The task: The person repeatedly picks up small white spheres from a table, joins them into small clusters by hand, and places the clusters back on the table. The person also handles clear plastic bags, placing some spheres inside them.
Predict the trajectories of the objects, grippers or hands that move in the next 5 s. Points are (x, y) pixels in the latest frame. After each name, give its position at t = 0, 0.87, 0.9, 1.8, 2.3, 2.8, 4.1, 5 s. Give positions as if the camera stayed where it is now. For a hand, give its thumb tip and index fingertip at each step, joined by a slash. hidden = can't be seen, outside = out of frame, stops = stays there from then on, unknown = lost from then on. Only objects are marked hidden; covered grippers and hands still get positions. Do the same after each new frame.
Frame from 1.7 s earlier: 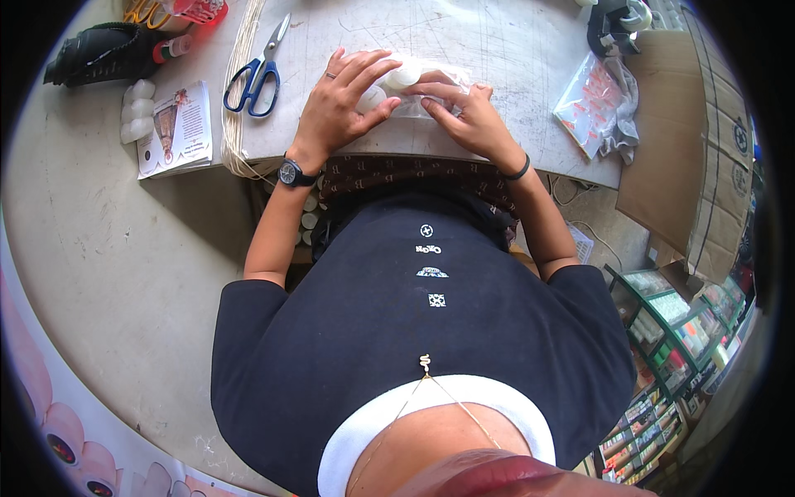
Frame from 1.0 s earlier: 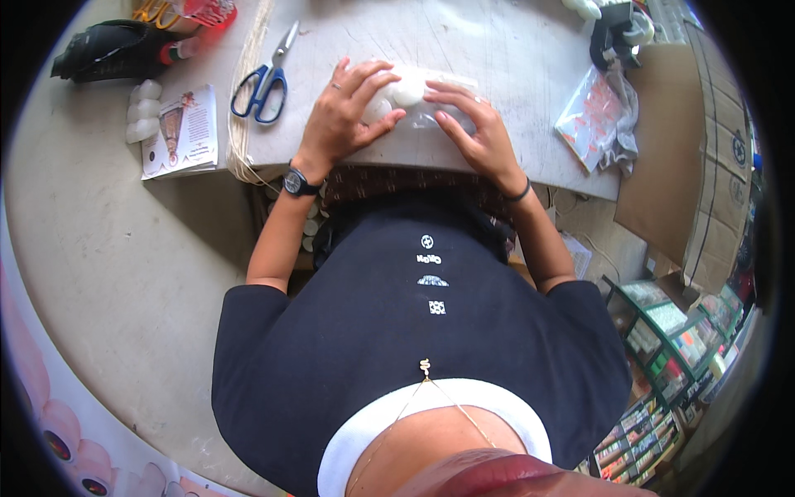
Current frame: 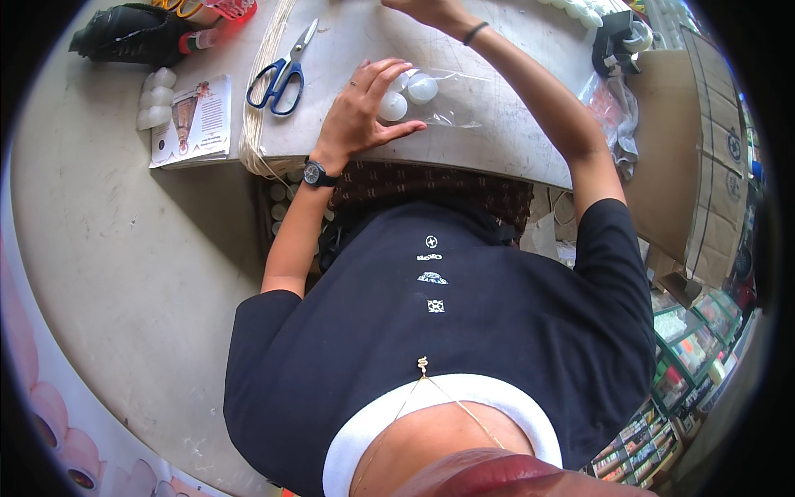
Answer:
small white candle: (411, 18) (484, 106) (472, 109) (439, 115) (427, 113) stops
left hand: (423, 125)/(410, 65) (420, 123)/(409, 66) (420, 124)/(410, 67) (418, 125)/(414, 72) (420, 131)/(415, 75) (420, 130)/(416, 76) (419, 130)/(407, 87) (420, 129)/(414, 80)
right hand: outside (489, 117)/(491, 89) (485, 119)/(487, 90) (453, 130)/(450, 107) (449, 130)/(441, 106) (444, 126)/(437, 105) (441, 124)/(441, 104) (438, 119)/(440, 87)

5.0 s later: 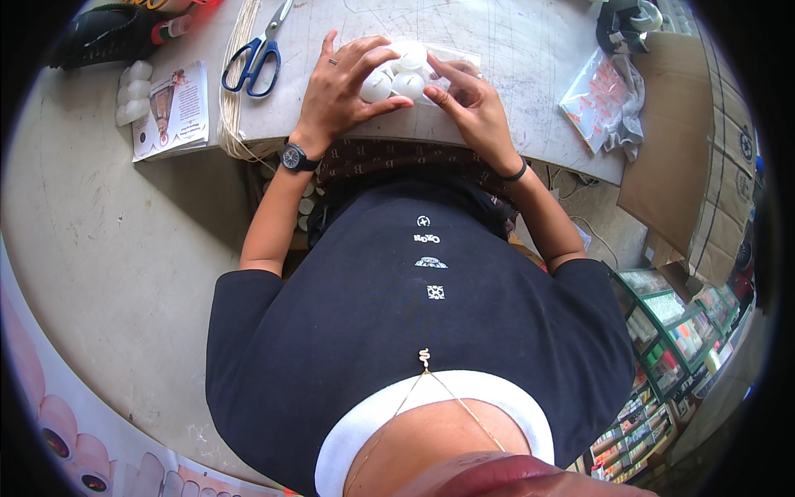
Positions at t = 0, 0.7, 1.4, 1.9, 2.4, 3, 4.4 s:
clear plastic bag of white candles: (412, 73) (413, 74) (418, 76) (422, 84) (425, 73) stops
small white candle: hidden hidden hidden outside hidden hidden (475, 76)
left hand: (406, 103)/(397, 51) (419, 99)/(417, 41) (420, 103)/(424, 43) (425, 102)/(421, 55) (425, 99)/(428, 47) (416, 96)/(419, 41) (413, 97)/(417, 38)
right hand: (426, 93)/(427, 58) (437, 87)/(423, 65) (431, 93)/(421, 79) (432, 98)/(417, 80) (459, 63)/(438, 59) (459, 110)/(447, 82) (478, 94)/(478, 60)

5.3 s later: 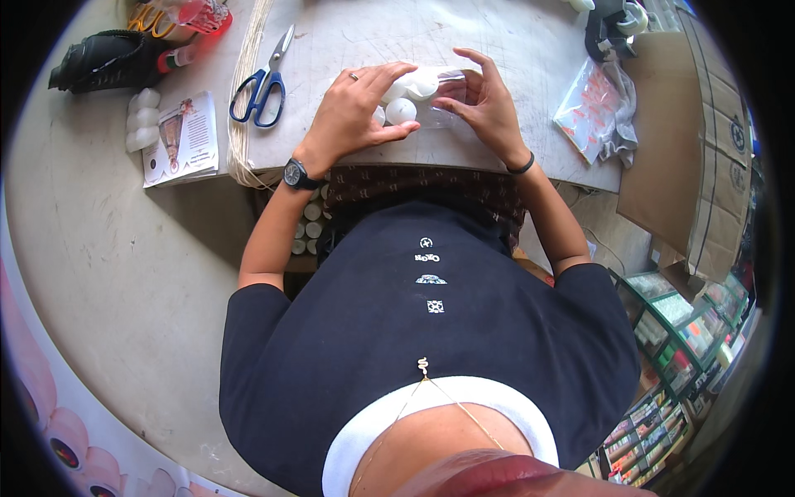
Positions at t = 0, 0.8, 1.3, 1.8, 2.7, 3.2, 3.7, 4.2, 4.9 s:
clear plastic bag of white candles: (409, 97) (412, 98) (415, 98) (419, 98) (413, 98) (411, 99) (408, 97) (405, 101) (392, 101)
small white candle: outside outside outside (452, 100) (438, 105) (429, 109) (427, 111) stops
left hand: (412, 122)/(416, 67) (413, 124)/(415, 74) (415, 123)/(416, 70) (412, 123)/(413, 81) (415, 124)/(412, 82) (412, 126)/(414, 76) (425, 133)/(398, 62) (418, 132)/(397, 68) (378, 138)/(354, 72)
right hand: (436, 98)/(454, 52) outside (451, 8)/outside (466, 111)/(458, 70) (453, 119)/(453, 94) (448, 119)/(437, 97) (424, 98)/(435, 98) (416, 88)/(429, 99) (418, 80)/(422, 81)

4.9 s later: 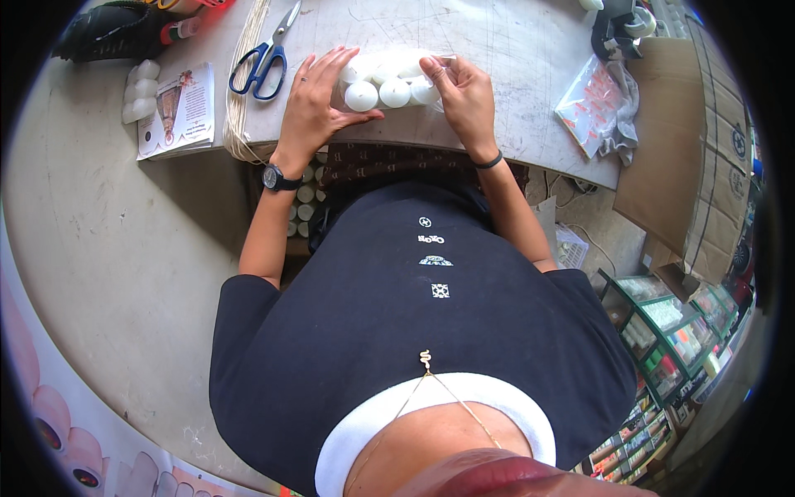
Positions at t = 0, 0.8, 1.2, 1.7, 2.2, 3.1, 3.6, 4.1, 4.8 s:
clear plastic bag of white candles: (395, 80) (391, 82) (387, 82) (396, 82) (400, 84) (387, 88) (391, 86) (391, 84) (480, 71)
left hand: (378, 116)/(358, 49) (379, 113)/(356, 51) (374, 112)/(357, 49) (417, 113)/(394, 46) (421, 120)/(398, 54) (382, 122)/(359, 57) (393, 118)/(363, 51) (405, 124)/(380, 45) (484, 79)/(482, 33)
right hand: (423, 60)/(426, 63) (422, 107)/(437, 95) (433, 103)/(428, 100) (421, 100)/(428, 80) (408, 74)/(425, 71) (428, 63)/(426, 72) (429, 62)/(427, 67) (426, 60)/(420, 70) (506, 29)/(500, 47)

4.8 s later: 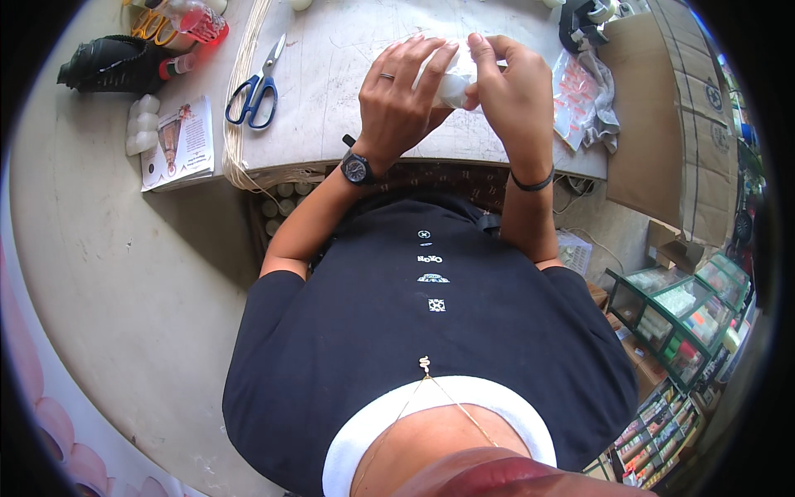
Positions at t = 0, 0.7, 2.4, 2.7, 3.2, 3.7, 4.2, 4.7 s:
clear plastic bag of white candles: (452, 80) (424, 69) (418, 73) (418, 75) (417, 82) (420, 68) (422, 66) (428, 61)
left hand: (458, 88)/(448, 43) (428, 79)/(422, 37) (418, 98)/(371, 51) (417, 99)/(407, 63) (411, 82)/(417, 67) (410, 61)/(400, 22) (411, 55)/(419, 51) (422, 53)/(430, 50)
right hand: (468, 36)/(468, 54) (438, 79)/(437, 37) (443, 94)/(472, 58) (439, 93)/(438, 72) (435, 85)/(433, 71) (442, 63)/(445, 39) (445, 57)/(437, 48) (445, 51)/(443, 33)

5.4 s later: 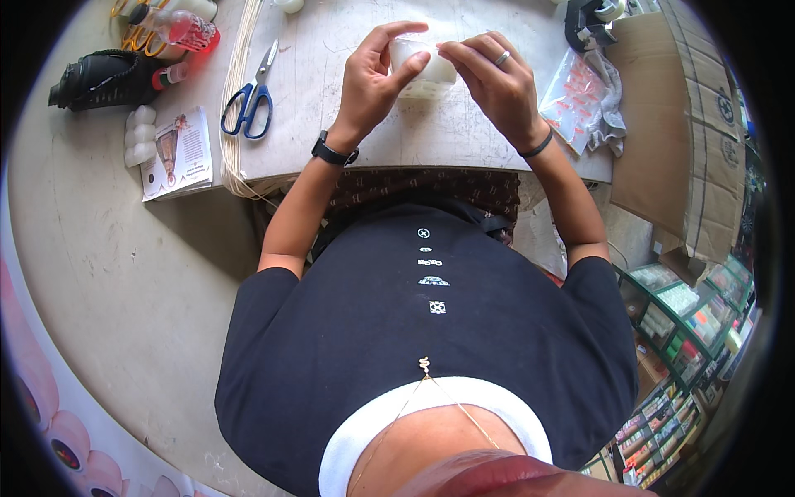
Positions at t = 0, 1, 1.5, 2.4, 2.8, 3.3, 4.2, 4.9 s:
clear plastic bag of white candles: (424, 67) (432, 68) (428, 67) (434, 66) (428, 69) (425, 69) (447, 73) (447, 80)
strip of clear tape: hidden hidden hidden hidden (604, 37) (596, 34) (476, 69) (474, 79)
left hand: (424, 58)/(423, 35) (420, 64)/(433, 64) (425, 91)/(430, 71) (435, 94)/(437, 86) (432, 97)/(431, 91) (432, 96)/(429, 90) (448, 100)/(465, 101) (456, 104)/(472, 104)
right hand: (449, 59)/(443, 46) (460, 78)/(443, 52) (448, 93)/(440, 69) (452, 92)/(459, 65) (617, 39)/(611, 36) (602, 32)/(597, 35) (477, 57)/(478, 74) (480, 70)/(482, 97)

